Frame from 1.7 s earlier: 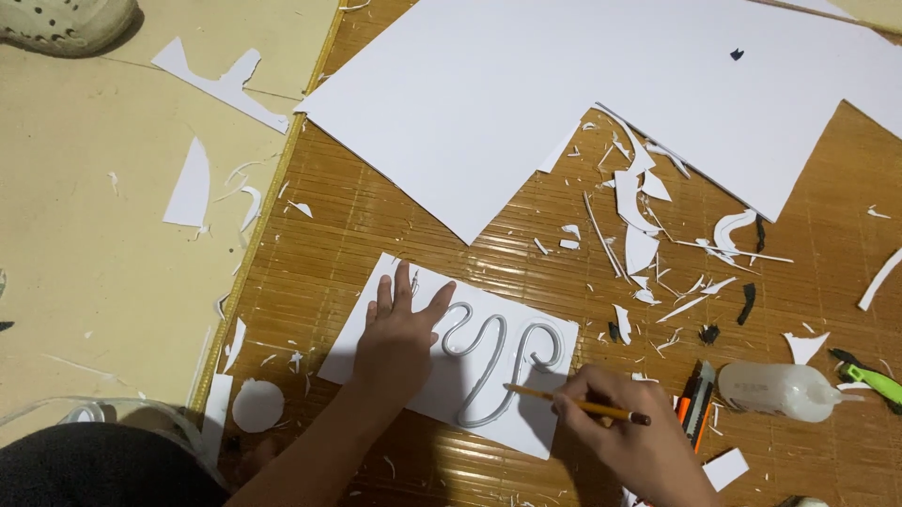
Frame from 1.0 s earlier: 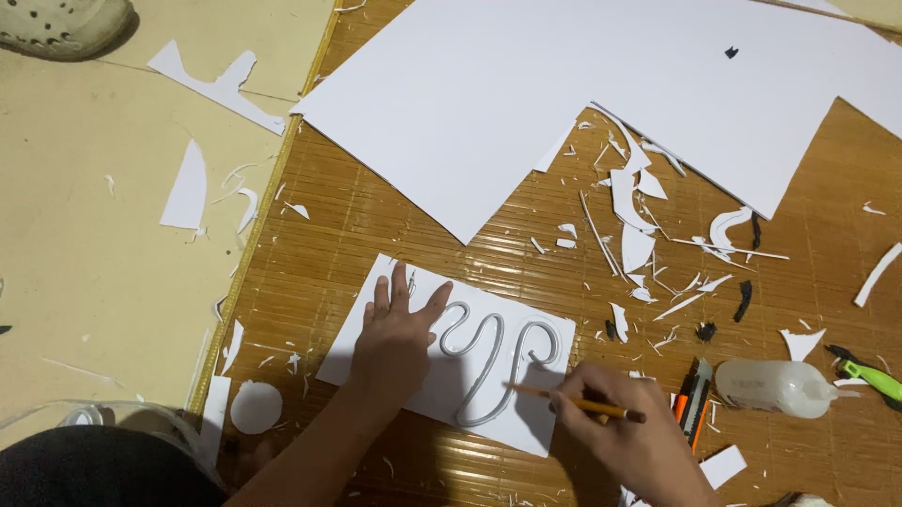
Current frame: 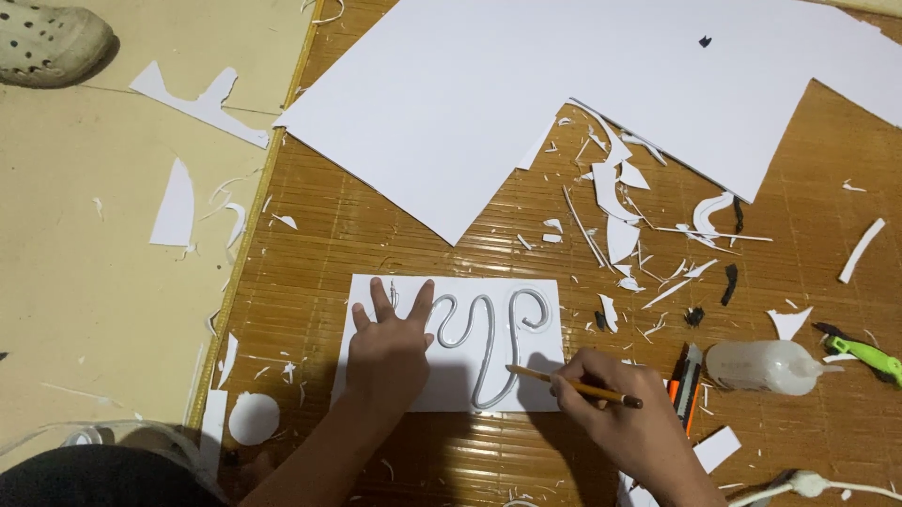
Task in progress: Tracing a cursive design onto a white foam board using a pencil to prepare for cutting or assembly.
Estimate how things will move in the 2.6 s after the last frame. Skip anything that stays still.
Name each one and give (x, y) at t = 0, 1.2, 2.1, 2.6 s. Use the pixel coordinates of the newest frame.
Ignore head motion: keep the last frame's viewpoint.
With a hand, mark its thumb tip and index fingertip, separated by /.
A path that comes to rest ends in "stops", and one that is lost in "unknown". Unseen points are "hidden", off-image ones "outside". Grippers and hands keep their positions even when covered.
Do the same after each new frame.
small white foam board with cursive design: (450, 344) (455, 345) (460, 339) (494, 325)
yellow-orange pencil: (575, 386) (570, 400) (591, 387) (648, 377)
left hand: (428, 334)/(423, 284) (431, 327)/(424, 283) (437, 343)/(419, 286) (438, 307)/(415, 283)
right hand: (555, 390)/(565, 401) (555, 403)/(557, 413) (575, 389)/(575, 394) (616, 392)/(611, 375)

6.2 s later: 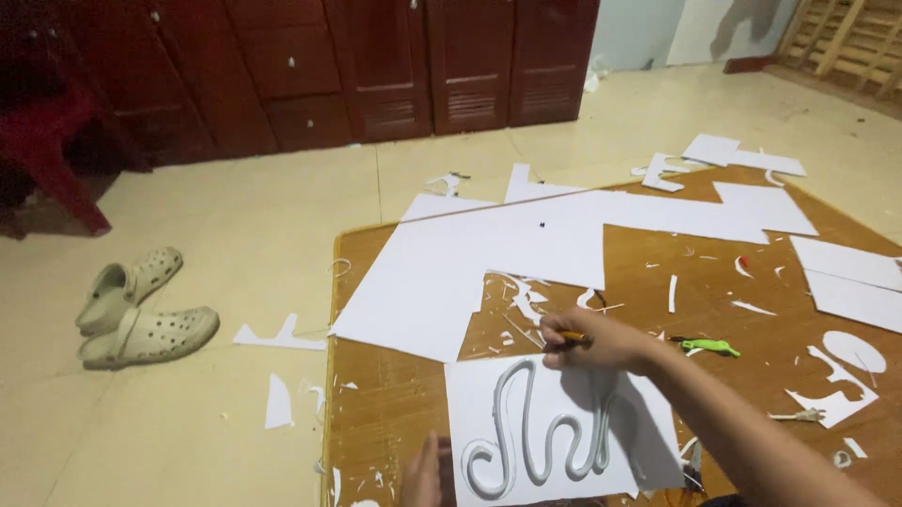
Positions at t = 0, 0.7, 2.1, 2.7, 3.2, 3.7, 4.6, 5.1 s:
small white foam board with cursive design: (558, 427) (527, 438) (518, 458) (515, 447) (521, 431) (496, 455) (486, 450) (486, 450)
yellow-orange pencil: (569, 335) (533, 372) (546, 392) (558, 397) (595, 386) (618, 433) (563, 418) (562, 416)
left hand: (429, 435)/(449, 441) (462, 460)/(444, 452) (476, 441)/(471, 394) (472, 464)/(450, 428) (462, 425)/(463, 374) (475, 419)/(476, 377) (495, 412)/(486, 381) (493, 412)/(486, 381)
right hand: (550, 364)/(568, 348) (531, 388)/(533, 387) (541, 391)/(536, 398) (549, 420)/(543, 417) (566, 413)/(582, 415) (592, 421)/(573, 429) (556, 424)/(557, 422) (558, 424)/(558, 421)

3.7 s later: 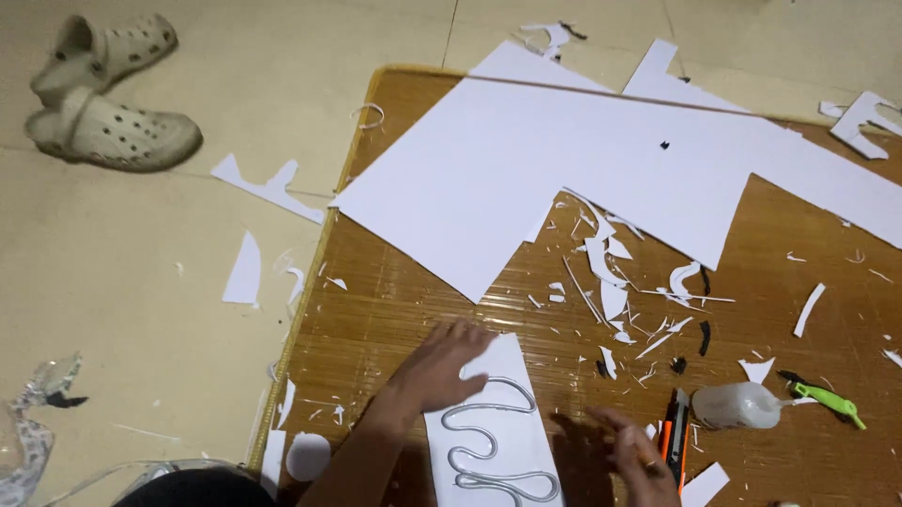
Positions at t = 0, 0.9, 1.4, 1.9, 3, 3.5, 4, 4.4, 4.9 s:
yellow-orange pencil: (645, 462) (585, 417) stops
left hand: (477, 381)/(495, 330) (504, 383)/(506, 337) stops
right hand: (620, 437)/(587, 427) (574, 422)/(574, 418) stops

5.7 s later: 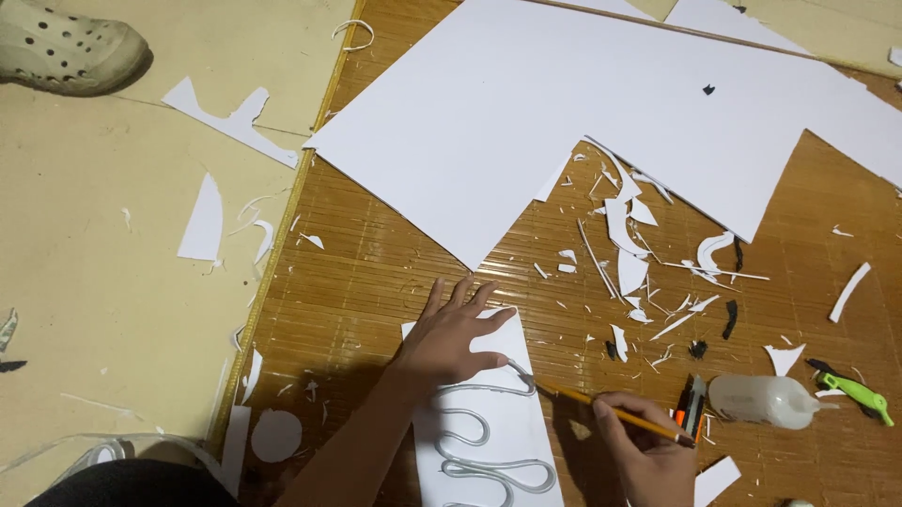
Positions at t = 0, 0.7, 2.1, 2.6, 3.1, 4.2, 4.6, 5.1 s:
small white foam board with cursive design: (481, 413) (544, 435) (547, 445) stops
yellow-orange pencil: (607, 408) (623, 411) (597, 408) (588, 409) (588, 406) stops
left hand: (508, 360)/(511, 313) (502, 381)/(507, 343) (483, 391)/(487, 352) stops
right hand: (598, 414)/(599, 407) (608, 414)/(607, 407) (586, 413)/(589, 400) (578, 413)/(580, 403) (577, 410)/(579, 398) stops

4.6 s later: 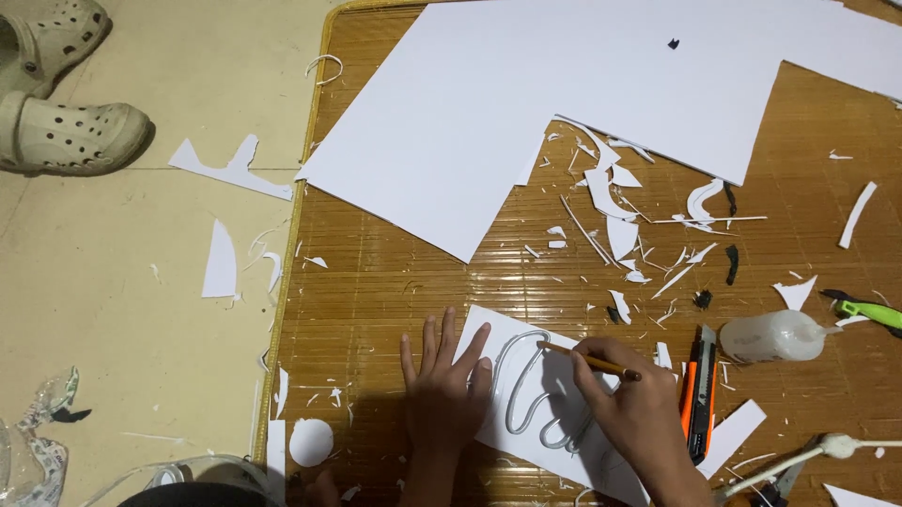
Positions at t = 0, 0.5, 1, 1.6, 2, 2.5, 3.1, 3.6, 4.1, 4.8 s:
right hand: (579, 365)/(580, 353) (581, 367)/(583, 356) (578, 373)/(579, 360) (571, 378)/(575, 367) (576, 374)/(579, 359) (571, 377)/(574, 365) (566, 381)/(569, 368) (568, 377)/(573, 368) (562, 381)/(566, 373) (569, 377)/(573, 369)

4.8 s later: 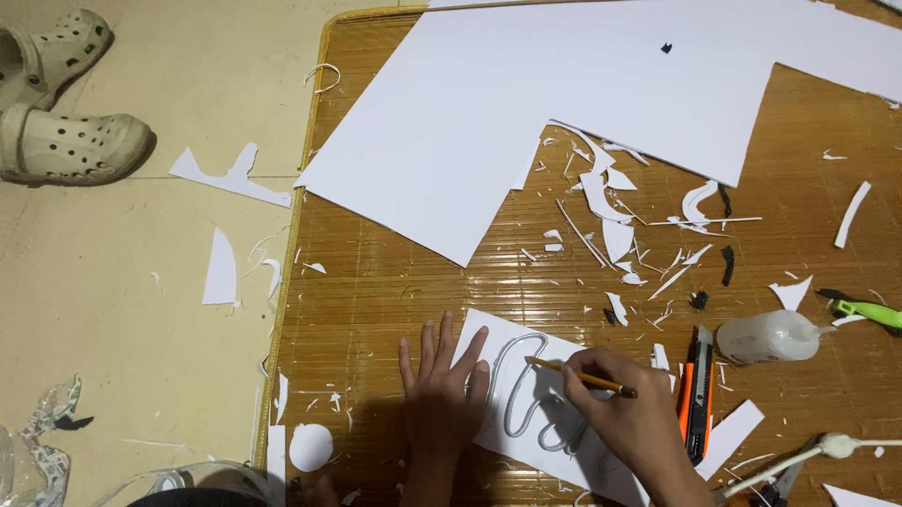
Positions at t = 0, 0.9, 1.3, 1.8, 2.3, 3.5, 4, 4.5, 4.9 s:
yellow-orange pencil: (581, 376) (572, 381) (568, 383) (570, 379) (569, 382) (560, 392) (560, 394) (564, 386) (563, 387)
right hand: (566, 380)/(570, 371) (555, 386)/(559, 379) (554, 389)/(558, 381) (554, 385)/(558, 377) (554, 390)/(556, 384) (547, 401)/(546, 395) (548, 402)/(545, 395) (550, 397)/(548, 387) (550, 398)/(547, 388)

